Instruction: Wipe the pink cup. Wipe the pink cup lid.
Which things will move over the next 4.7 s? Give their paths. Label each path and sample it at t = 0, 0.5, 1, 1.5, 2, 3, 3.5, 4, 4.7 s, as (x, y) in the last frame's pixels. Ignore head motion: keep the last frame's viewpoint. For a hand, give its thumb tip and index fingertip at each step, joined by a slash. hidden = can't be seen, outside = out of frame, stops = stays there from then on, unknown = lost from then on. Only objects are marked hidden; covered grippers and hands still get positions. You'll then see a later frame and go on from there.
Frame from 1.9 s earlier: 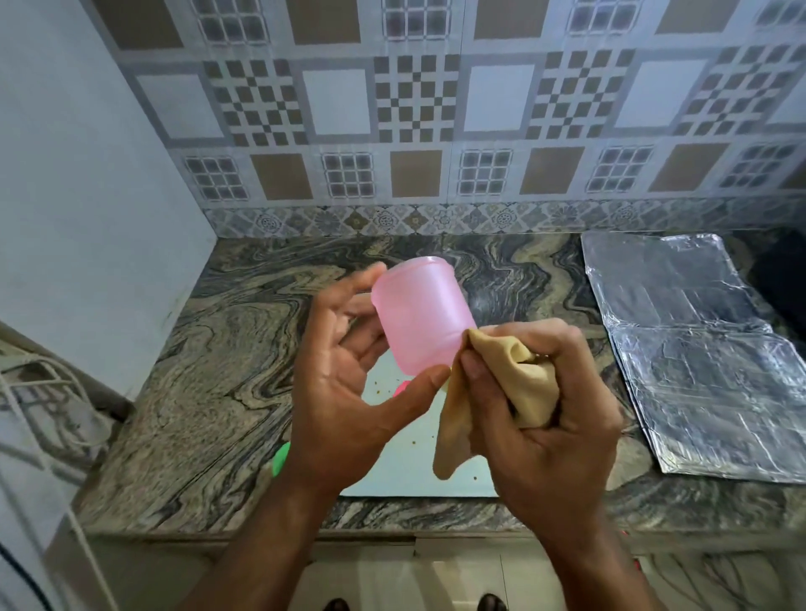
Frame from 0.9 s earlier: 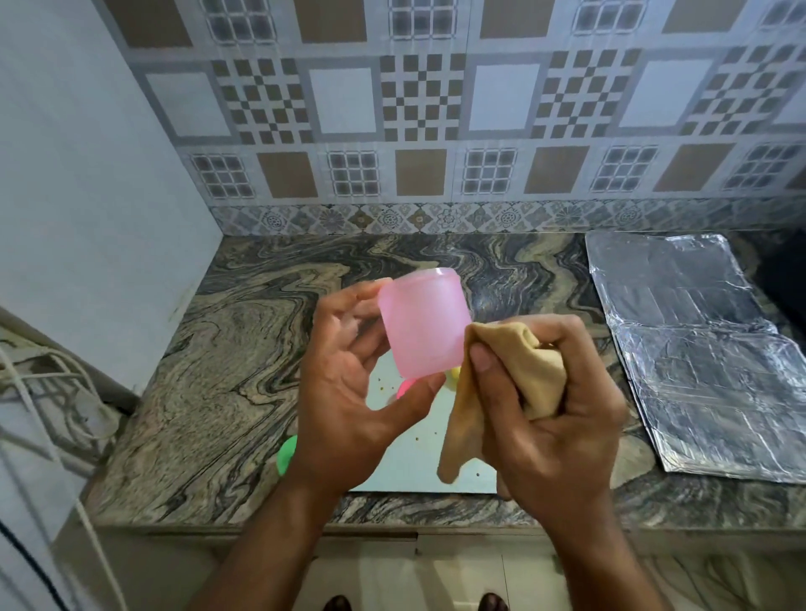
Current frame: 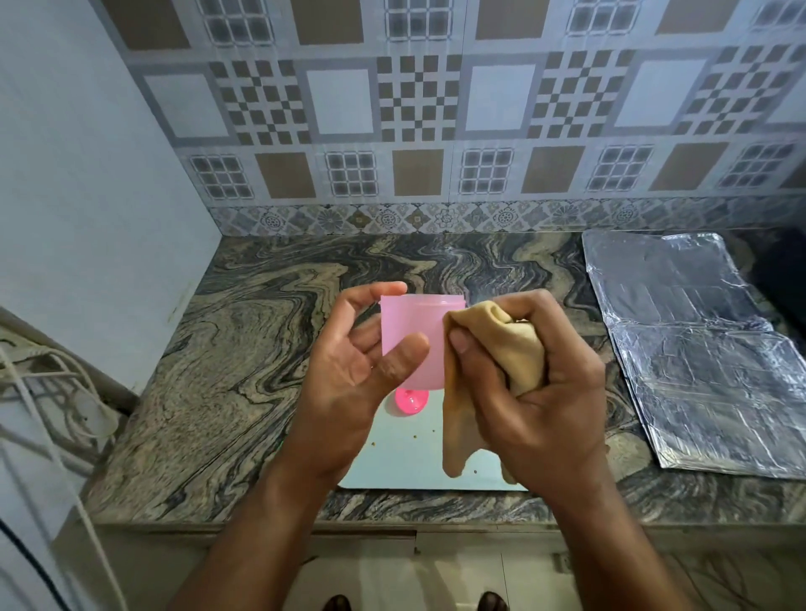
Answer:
translucent pink cup: (419, 333) (385, 320) (318, 334) (287, 411) (296, 408) (316, 400) stops
pink spouted cup lid: (411, 399) (411, 399) (411, 399) (411, 399) (411, 399) (421, 390) (425, 350) (436, 351) (456, 395)
tan wiping cloth: (491, 363) (471, 385) (479, 389) (477, 397) (505, 399) (546, 413) (541, 420) (492, 385) (521, 328)
left hand: (428, 339)/(400, 291) (370, 298)/(415, 289) (359, 339)/(329, 295) (321, 424)/(294, 389) (363, 393)/(353, 371) (431, 401)/(415, 400) (405, 353)/(417, 353) (421, 359)/(421, 358) (438, 389)/(438, 407)
right hand: (464, 328)/(473, 329) (457, 335)/(458, 336) (465, 340)/(472, 348) (462, 353)/(469, 360) (493, 352)/(503, 359) (532, 368)/(542, 373) (539, 376)/(544, 379) (484, 357)/(495, 350) (507, 298)/(525, 302)

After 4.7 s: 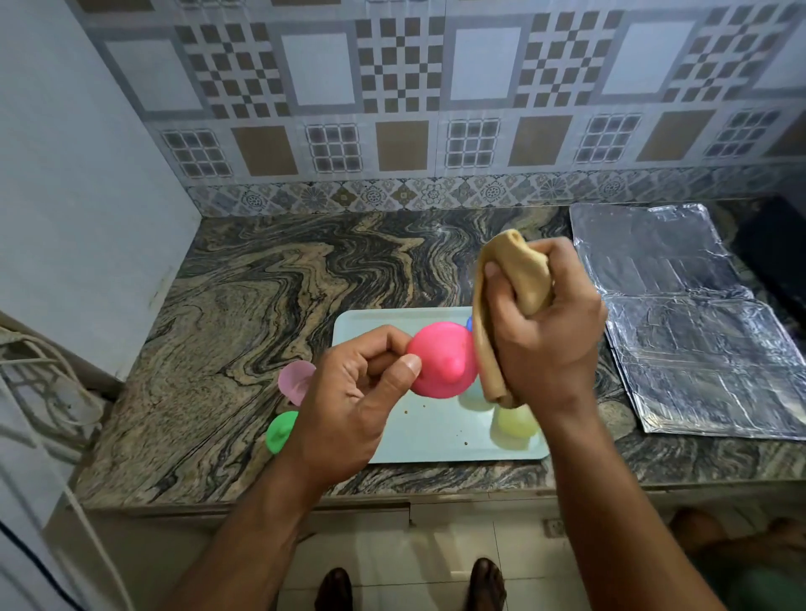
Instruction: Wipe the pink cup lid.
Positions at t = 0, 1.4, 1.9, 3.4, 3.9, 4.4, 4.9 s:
pink spouted cup lid: (442, 359) (425, 333) (428, 297) (447, 332) (464, 307) (460, 324) (443, 325)
tan wiping cloth: (508, 296) (498, 323) (482, 339) (505, 350) (498, 358) (512, 338) (493, 353)
left hand: (425, 358)/(425, 377) (416, 338)/(434, 334) (427, 322)/(435, 296) (452, 345)/(463, 322) (494, 344)/(474, 310) (454, 321)/(464, 327) (452, 351)/(426, 304)
right hand: (494, 266)/(511, 269) (473, 292)/(484, 288) (465, 307)/(486, 307) (476, 326)/(487, 321) (494, 301)/(490, 303) (486, 308)/(499, 306) (481, 309)/(489, 316)

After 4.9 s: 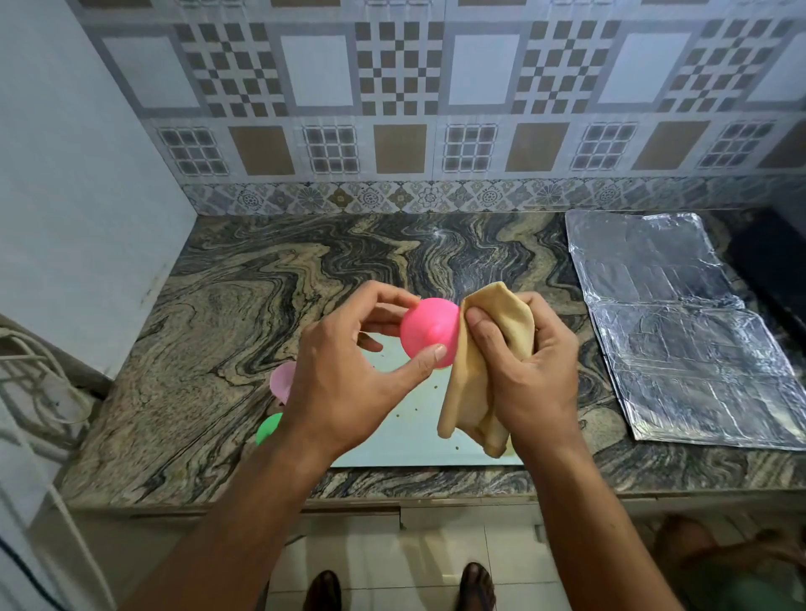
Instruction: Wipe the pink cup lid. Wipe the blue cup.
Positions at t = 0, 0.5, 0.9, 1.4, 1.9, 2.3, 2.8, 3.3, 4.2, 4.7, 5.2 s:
pink spouted cup lid: (431, 331) (315, 337) (283, 376) stops
translucent blue cup: hidden hidden hidden (455, 389) (455, 389) (490, 380) (501, 357) (470, 327) (389, 302) (420, 306) (398, 300)
tan wiping cloth: (484, 359) (484, 380) (457, 400) (467, 399) (579, 400) (615, 452) (621, 460) (524, 374) (517, 363) (509, 359) (514, 321)
left hand: (442, 356)/(417, 309) (317, 342)/(307, 331) (287, 375)/(278, 369) (293, 381)/(285, 373) (333, 368)/(325, 349) (471, 403)/(478, 351) (477, 385)/(481, 333) (443, 373)/(433, 287) (415, 353)/(368, 269) (440, 352)/(390, 265) (422, 351)/(365, 265)
right hand: (472, 314)/(480, 322) (472, 331)/(480, 340) (441, 353)/(449, 358) (454, 351)/(461, 355) (576, 342)/(577, 349) (617, 396)/(618, 401) (617, 409)/(626, 413) (504, 354)/(537, 334) (505, 323)/(522, 319) (492, 313)/(517, 307) (492, 282)/(510, 278)

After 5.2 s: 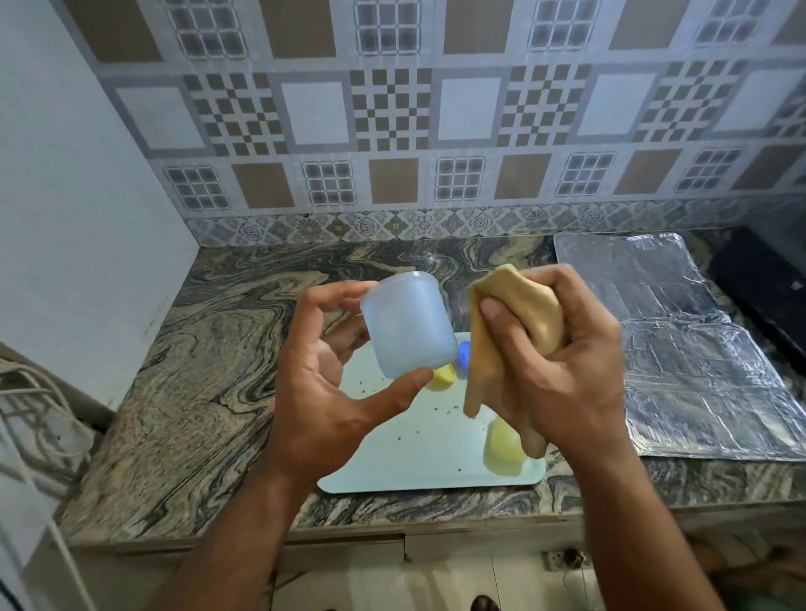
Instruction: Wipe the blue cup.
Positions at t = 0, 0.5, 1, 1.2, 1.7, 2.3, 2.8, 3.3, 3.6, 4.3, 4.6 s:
translucent blue cup: (408, 324) (424, 315) (442, 326) (408, 301) (425, 314) (424, 307) (436, 327) (428, 310) (437, 317) (417, 309) (427, 312)
tan wiping cloth: (508, 340) (503, 374) (502, 341) (505, 363) (495, 362) (493, 373) (495, 346) (495, 371) (504, 361) (483, 390) (514, 367)
left hand: (423, 371)/(369, 292) (431, 361)/(384, 278) (437, 374)/(394, 289) (424, 363)/(366, 294) (436, 362)/(390, 280) (430, 365)/(373, 277) (444, 374)/(401, 289) (434, 368)/(384, 285) (444, 371)/(402, 282) (433, 355)/(380, 265) (433, 356)/(378, 273)
right hand: (486, 305)/(502, 301) (487, 336)/(503, 325) (479, 302)/(491, 293) (492, 322)/(506, 316) (477, 334)/(490, 320) (482, 328)/(496, 322) (470, 308)/(481, 300) (483, 329)/(496, 324) (484, 329)/(502, 318) (458, 359)/(464, 353) (488, 331)/(507, 321)

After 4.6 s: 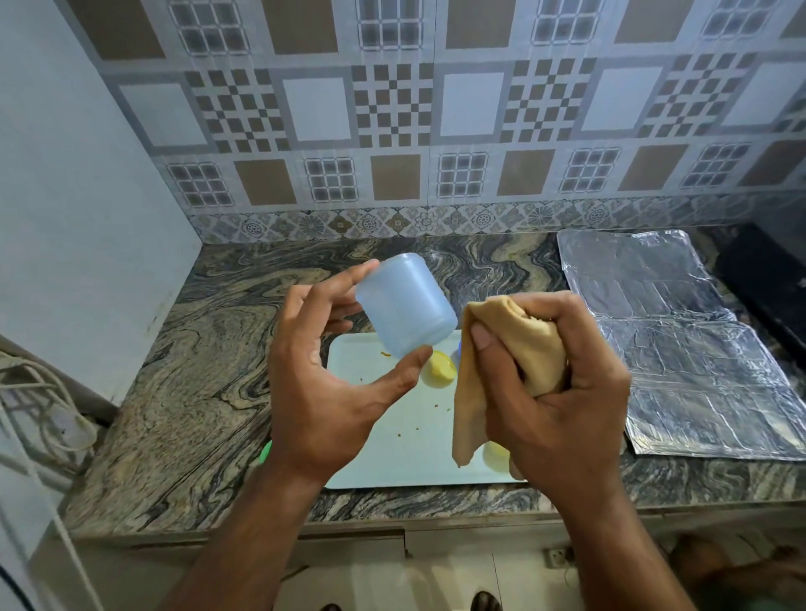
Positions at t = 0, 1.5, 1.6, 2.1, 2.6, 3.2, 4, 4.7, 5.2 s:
translucent blue cup: (405, 305) (413, 327) (415, 328) (429, 315) (441, 295) (440, 318) (454, 350) (318, 318) (309, 356)
tan wiping cloth: (506, 363) (491, 373) (492, 372) (486, 379) (470, 423) (494, 372) (521, 369) (507, 397) (519, 410)
left hand: (426, 352)/(371, 268) (414, 319)/(402, 309) (406, 314)/(409, 304) (415, 308)/(443, 309) (448, 312)/(401, 314) (450, 306)/(446, 309) (453, 390)/(433, 295) (336, 333)/(316, 288) (313, 376)/(305, 338)
right hand: (481, 327)/(499, 317) (465, 342)/(468, 333) (471, 338)/(470, 331) (495, 322)/(492, 318) (480, 338)/(468, 351) (478, 339)/(490, 339) (485, 304)/(485, 312) (492, 333)/(483, 333) (508, 348)/(498, 347)

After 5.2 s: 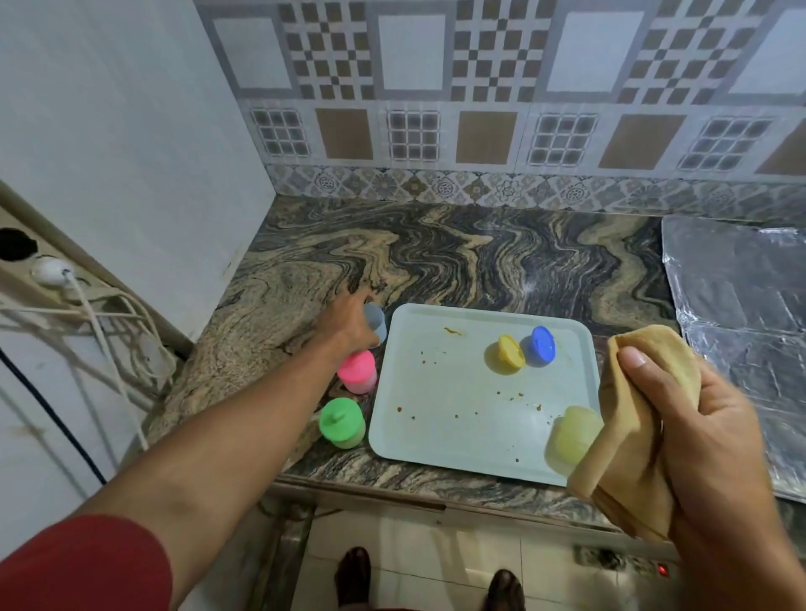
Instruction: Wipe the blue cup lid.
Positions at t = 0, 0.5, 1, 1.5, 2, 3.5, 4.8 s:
blue spouted cup lid: (542, 344) (542, 344) (564, 350) (564, 351) (618, 321) (615, 312) (625, 337)
tan wiping cloth: (633, 432) (695, 458) (789, 545) (792, 553) (765, 511) (629, 412) (631, 393)
left hand: (375, 343)/(370, 302) (468, 339)/(467, 315) (546, 361)/(544, 347) (547, 353)/(540, 347) (574, 316)/(579, 318) (554, 336)/(538, 324) (563, 346)/(552, 322)
right hand: (634, 359)/(613, 353) (700, 381)/(676, 379) outside/(764, 451) outside/(764, 458) (773, 446)/(765, 442) (652, 357)/(663, 375) (628, 331)/(642, 333)

